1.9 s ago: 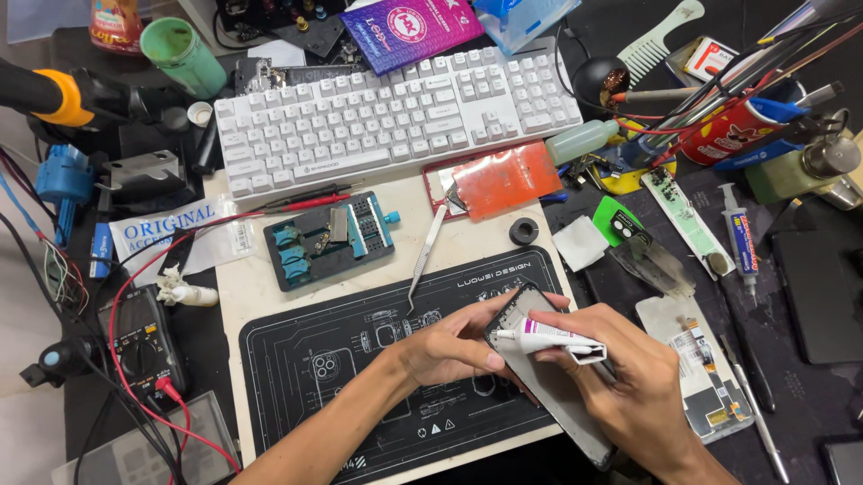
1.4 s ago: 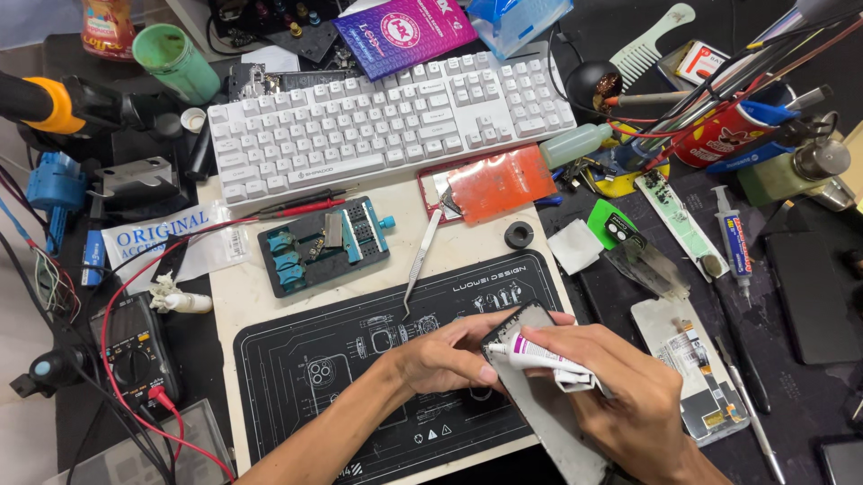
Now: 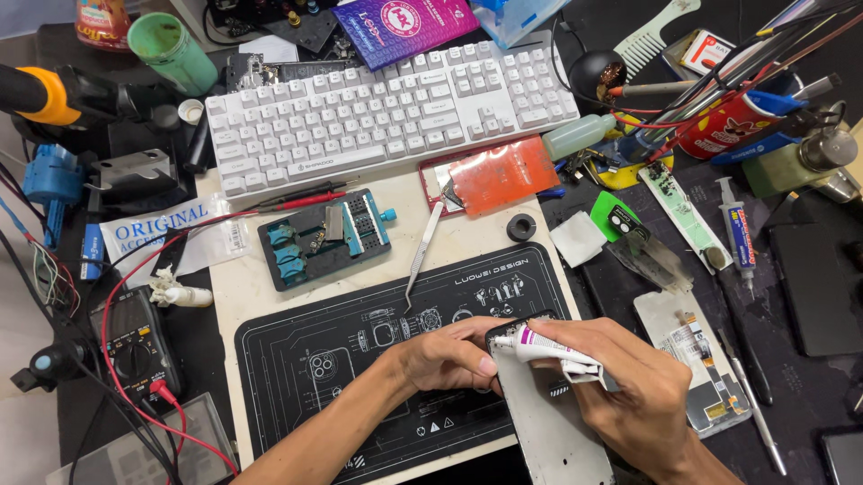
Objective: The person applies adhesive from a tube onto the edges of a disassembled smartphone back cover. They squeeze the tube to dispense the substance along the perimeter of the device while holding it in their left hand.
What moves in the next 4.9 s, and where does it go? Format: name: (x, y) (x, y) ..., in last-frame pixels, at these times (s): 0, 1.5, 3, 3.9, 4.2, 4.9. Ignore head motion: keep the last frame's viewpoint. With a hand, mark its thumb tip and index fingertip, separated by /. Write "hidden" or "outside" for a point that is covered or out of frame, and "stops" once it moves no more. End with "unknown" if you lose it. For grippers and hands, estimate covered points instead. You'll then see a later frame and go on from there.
grey smartphone back cover: (550, 412) (507, 341) (505, 352) stops
crumpled white and purple glue tube: (542, 349) (691, 254) (526, 298) (523, 301) (528, 293) (566, 279)
left hand: (487, 367)/(538, 345) (490, 305)/(464, 315) (513, 322)/(511, 298) (510, 314)/(505, 314) (518, 311)/(525, 308) (564, 295)/(567, 281)
right hand: (560, 354)/(545, 319) (691, 262)/(678, 247) (535, 314)/(522, 301) (519, 315)/(512, 313) (520, 317)/(517, 308) (621, 358)/(619, 284)

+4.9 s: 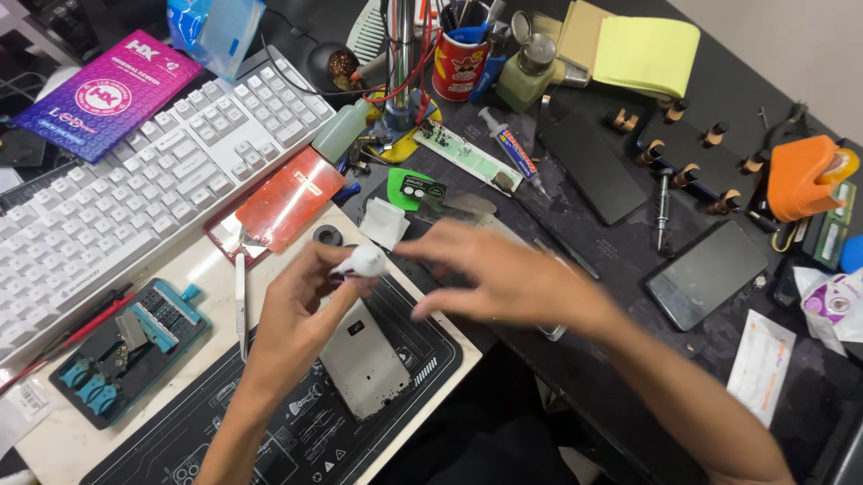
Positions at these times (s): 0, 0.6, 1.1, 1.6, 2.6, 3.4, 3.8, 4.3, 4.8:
crumpled white and purple glue tube: (359, 264) (352, 251) (378, 276) (386, 282) (374, 276) (196, 232) (102, 214) outside (282, 237)
red phone with orange film: (276, 205) (276, 205) (276, 205) (276, 205) (276, 205) (276, 205) (244, 163) (245, 206) (275, 206)
left hand: (361, 280)/(363, 264) (361, 264)/(369, 240) (387, 295)/(377, 263) (387, 304)/(371, 281) (382, 302)/(365, 270) (221, 233)/(205, 208) (141, 220)/(126, 209) (17, 211)/(10, 208) (309, 252)/(305, 227)
right hand: (419, 317)/(399, 247) (546, 185)/(535, 177) (434, 274)/(425, 266) (430, 280)/(432, 277) (424, 276)/(424, 264) (335, 196)/(307, 172) (292, 141)/(286, 118) (314, 205)/(285, 186) (522, 169)/(518, 150)

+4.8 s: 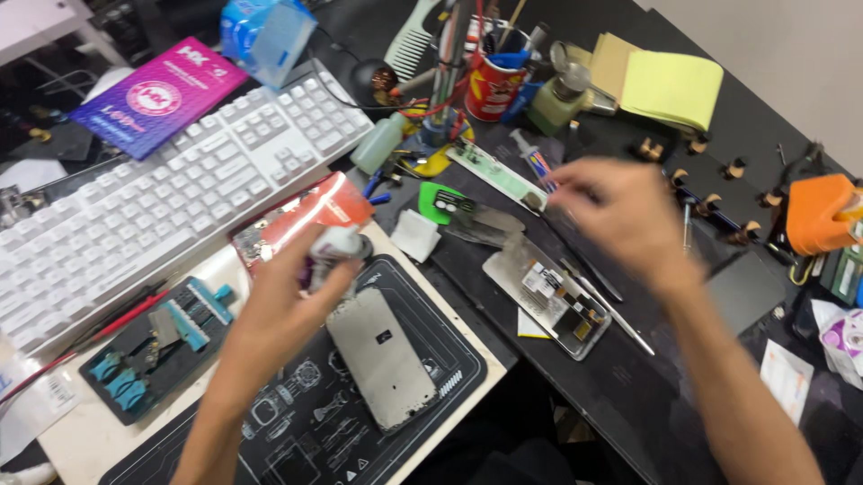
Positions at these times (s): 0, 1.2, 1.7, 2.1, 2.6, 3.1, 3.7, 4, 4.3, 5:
crumpled white and purple glue tube: (332, 253) (539, 251) (577, 250) (653, 275) (617, 247) (586, 252) (492, 247) (440, 254) (425, 281) (418, 301)
fuller white and purple glue tube: (844, 344) (844, 344) (844, 344) (837, 355) (731, 265) (627, 273) (628, 264) stops
small black glue cap: hidden hidden hidden hidden hidden hidden (699, 212) (551, 206) (488, 254) (495, 273)
left hand: (357, 268)/(352, 244) (555, 261)/(539, 238) (593, 267)/(570, 246) (674, 290)/(637, 273) (636, 251)/(604, 244) (610, 250)/(586, 247) (526, 254)/(498, 238) (475, 257)/(445, 235) (463, 295)/(431, 265) (452, 319)/(428, 277)
right hand: (555, 199)/(551, 182) (848, 202)/(838, 191) outside (846, 332)/(854, 320) (777, 234)/(761, 222) (668, 241)/(674, 228) (696, 218)/(706, 212) (562, 208)/(553, 188) (502, 257)/(493, 240) (507, 279)/(506, 258)

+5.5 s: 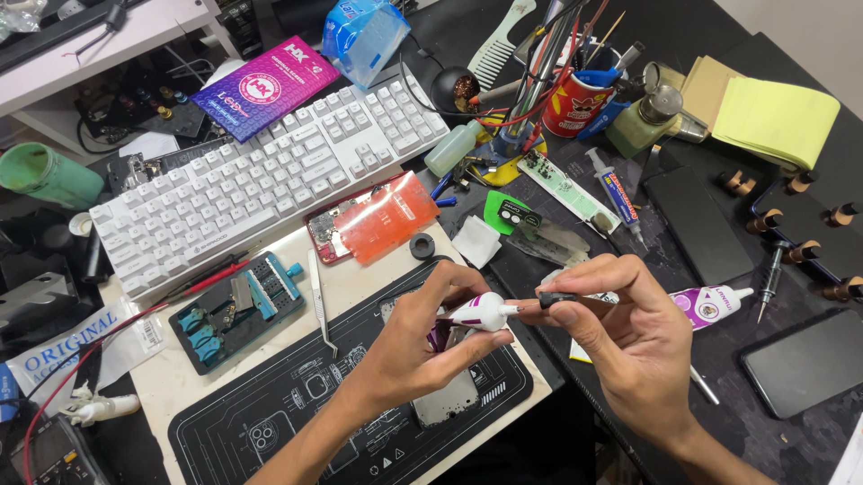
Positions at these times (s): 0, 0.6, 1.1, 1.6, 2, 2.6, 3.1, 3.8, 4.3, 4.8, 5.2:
crumpled white and purple glue tube: (471, 315) (470, 314) (471, 313) (479, 311) (481, 304) (764, 436) outside outside (641, 375) (614, 400) (608, 398)
small black glue cap: (549, 299) (547, 303) (535, 304) hidden hidden hidden outside hidden hidden hidden hidden
left hand: (503, 341)/(482, 296) (503, 341)/(482, 295) (501, 336)/(479, 296) (502, 332)/(481, 297) (512, 326)/(496, 308) (772, 480)/(801, 433) outside outside (671, 391)/(660, 355) (646, 417)/(637, 380) (639, 416)/(633, 380)
right hand: (563, 307)/(563, 288) (558, 312)/(564, 289) (548, 318)/(550, 294) (518, 297)/(518, 319) (533, 314)/(524, 296) (797, 442)/(782, 460) outside outside (731, 481)/(774, 449) (741, 475)/(774, 452) outside/(766, 454)

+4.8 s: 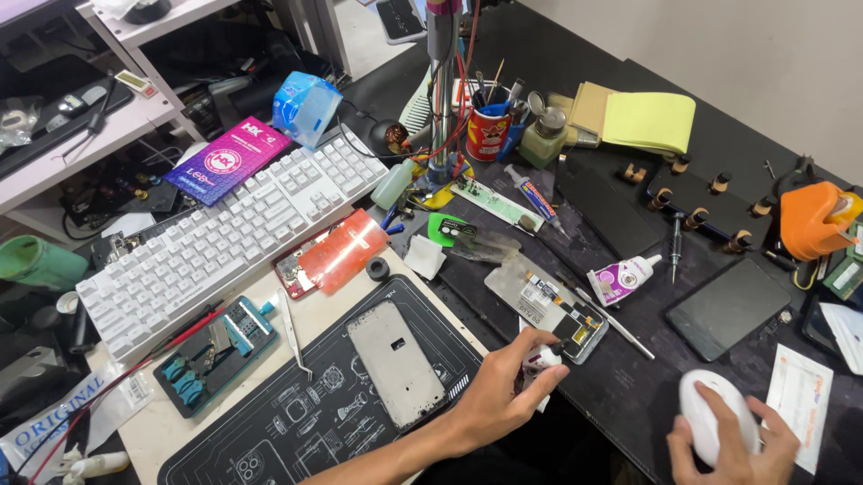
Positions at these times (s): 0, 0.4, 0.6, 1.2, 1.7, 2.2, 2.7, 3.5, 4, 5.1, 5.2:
crumpled white and purple glue tube: (539, 365) (536, 365) (535, 364) (548, 356) (592, 368) (676, 397) (689, 398) (831, 463) outside outside (852, 450)
small black glue cap: hidden hidden hidden hidden hidden hidden (725, 388) outside outside outside outside
white computer mouse: (716, 416) (716, 425) (724, 428) (716, 428) (735, 443) (755, 435) stops
left hand: (564, 372)/(557, 345) (560, 374)/(554, 346) (559, 371)/(552, 346) (572, 363)/(566, 340) (619, 376)/(615, 345) (709, 415)/(702, 386) (723, 416)/(718, 393) outside outside outside outside
right hand: (684, 424)/(702, 395) (685, 438)/(701, 400) (696, 440)/(713, 405) (680, 440)/(701, 400) (702, 453)/(741, 423) (781, 429)/(782, 418) (720, 394)/(738, 406) outside outside outside outside

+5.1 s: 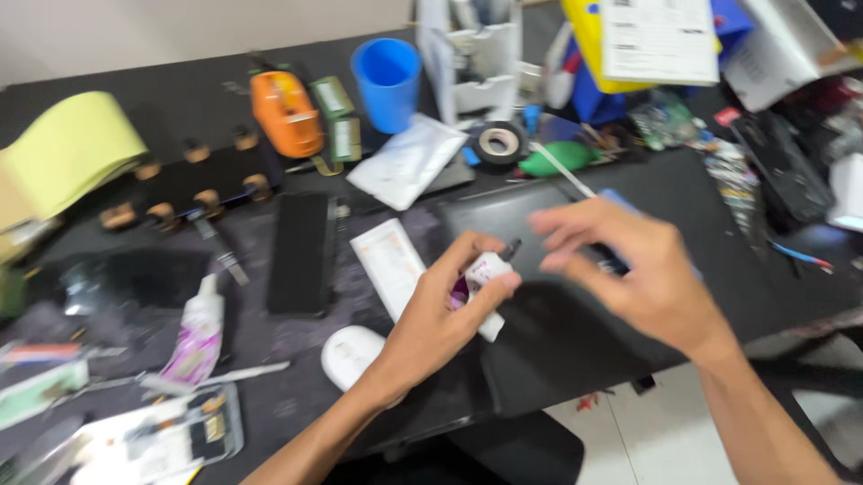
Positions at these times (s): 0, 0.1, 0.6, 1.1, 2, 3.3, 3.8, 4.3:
crumpled white and purple glue tube: (481, 280) (417, 307) (187, 455) outside (192, 465) (55, 367) outside outside
small black glue cap: (511, 249) (445, 281) hidden hidden hidden hidden hidden outside
white computer mouse: (356, 360) (356, 360) (356, 360) (356, 360) (394, 358) (204, 124) stops
left hand: (514, 284)/(507, 258) (449, 315)/(442, 289) (210, 461)/(174, 444) outside (216, 463)/(202, 448) (72, 344)/(66, 342) outside outside
right hand: (554, 256)/(547, 221) (470, 295)/(451, 265) (207, 433)/(229, 410) (178, 450)/(223, 451) (402, 385)/(363, 300) (38, 296)/(79, 276) outside outside

